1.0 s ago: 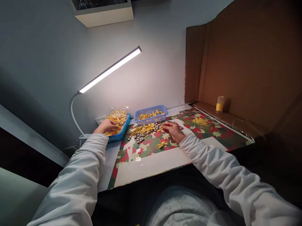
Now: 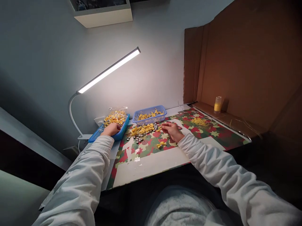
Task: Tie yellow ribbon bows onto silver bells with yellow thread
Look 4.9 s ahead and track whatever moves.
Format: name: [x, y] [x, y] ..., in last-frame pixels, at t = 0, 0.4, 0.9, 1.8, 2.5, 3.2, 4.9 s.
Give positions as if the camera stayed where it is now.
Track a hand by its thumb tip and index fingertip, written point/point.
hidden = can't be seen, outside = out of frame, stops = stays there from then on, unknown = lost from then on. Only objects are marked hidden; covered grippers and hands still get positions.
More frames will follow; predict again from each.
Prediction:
length of yellow thread: hidden [114, 120] [160, 127] [159, 127] [160, 129] [159, 134] [160, 126]
right hand: [160, 126]/[162, 125] [160, 126]/[162, 125] [160, 125]/[162, 124] [160, 124]/[163, 123] [161, 125]/[162, 126] [161, 130]/[162, 132] [162, 123]/[164, 126]

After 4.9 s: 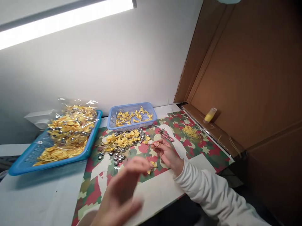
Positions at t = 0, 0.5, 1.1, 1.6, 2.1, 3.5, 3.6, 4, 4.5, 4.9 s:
length of yellow thread: [152, 146] [144, 151] [145, 153] [148, 154] [149, 154] [148, 158] [149, 158] [148, 159] [152, 162] [152, 162]
left hand: [133, 182]/[135, 173] [142, 147]/[142, 147] [145, 152]/[145, 149] [147, 154]/[147, 152] [147, 154]/[148, 152] [146, 155]/[147, 157] [148, 156]/[149, 158] [149, 156]/[148, 160] [150, 168]/[147, 167] [151, 163]/[148, 168]
right hand: [155, 144]/[156, 144] [146, 148]/[148, 148] [146, 148]/[148, 148] [147, 149]/[149, 148] [147, 149]/[149, 149] [148, 155]/[147, 155] [149, 156]/[150, 159] [151, 156]/[153, 161] [156, 162]/[159, 165] [153, 160]/[157, 164]

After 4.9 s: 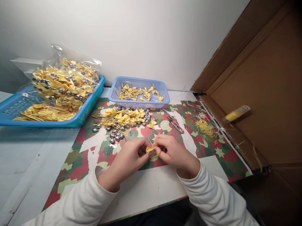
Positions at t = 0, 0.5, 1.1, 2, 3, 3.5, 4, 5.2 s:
yellow ribbon bow with silver bell: [151, 150] [150, 145] [150, 144] [148, 147] [152, 148] [154, 147] [126, 131] [141, 140]
length of yellow thread: [154, 150] [155, 149] [152, 148] [152, 145] [224, 125] [274, 109] hidden [147, 143]
left hand: [153, 151]/[148, 155] [153, 148]/[149, 148] [154, 146]/[150, 148] [149, 149]/[149, 153] [149, 149]/[149, 152] [153, 149]/[148, 151] [130, 126]/[126, 128] [142, 138]/[138, 141]
right hand: [156, 149]/[160, 154] [156, 145]/[160, 151] [155, 144]/[159, 151] [153, 145]/[152, 148] outside unknown

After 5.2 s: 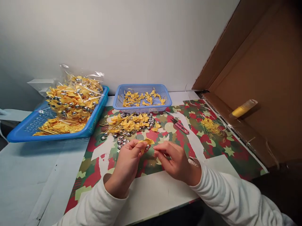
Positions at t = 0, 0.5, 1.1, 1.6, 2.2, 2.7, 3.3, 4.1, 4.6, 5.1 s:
left hand: [148, 142]/[144, 146] [149, 145]/[146, 147] [150, 145]/[145, 148] [149, 145]/[146, 147] [149, 144]/[147, 148] [149, 144]/[147, 147] [151, 146]/[148, 148] stops
right hand: [157, 153]/[153, 153] [160, 149]/[157, 154] [161, 150]/[159, 156] [161, 150]/[159, 155] [161, 150]/[160, 155] [161, 150]/[161, 156] [162, 150]/[162, 156] [162, 149]/[161, 155] [161, 146]/[159, 151] [162, 145]/[159, 152]

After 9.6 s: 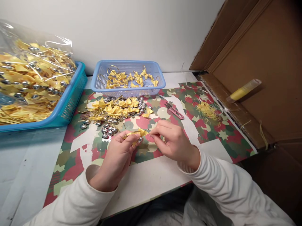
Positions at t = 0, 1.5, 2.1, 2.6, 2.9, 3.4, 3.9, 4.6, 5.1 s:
yellow ribbon bow with silver bell: [140, 135] [142, 134] [142, 135] [141, 141] [141, 140] [142, 137] [140, 132] [143, 135] [132, 124]
length of yellow thread: [148, 132] [146, 135] [140, 138] [151, 133] [151, 132] [148, 134] [138, 136] [146, 133] [157, 130]
left hand: [142, 133]/[137, 138] [142, 134]/[137, 139] [143, 135]/[139, 142] [142, 139]/[142, 143] [142, 139]/[143, 143] [140, 139]/[142, 140] [142, 132]/[138, 138] [143, 135]/[142, 138] [133, 123]/[130, 126]
right hand: [156, 133]/[153, 142] [148, 135]/[147, 140] [148, 135]/[148, 138] [150, 135]/[145, 137] [151, 135]/[145, 138] [149, 136]/[143, 139] [152, 141]/[148, 143] [152, 134]/[146, 140] [204, 125]/[199, 132]

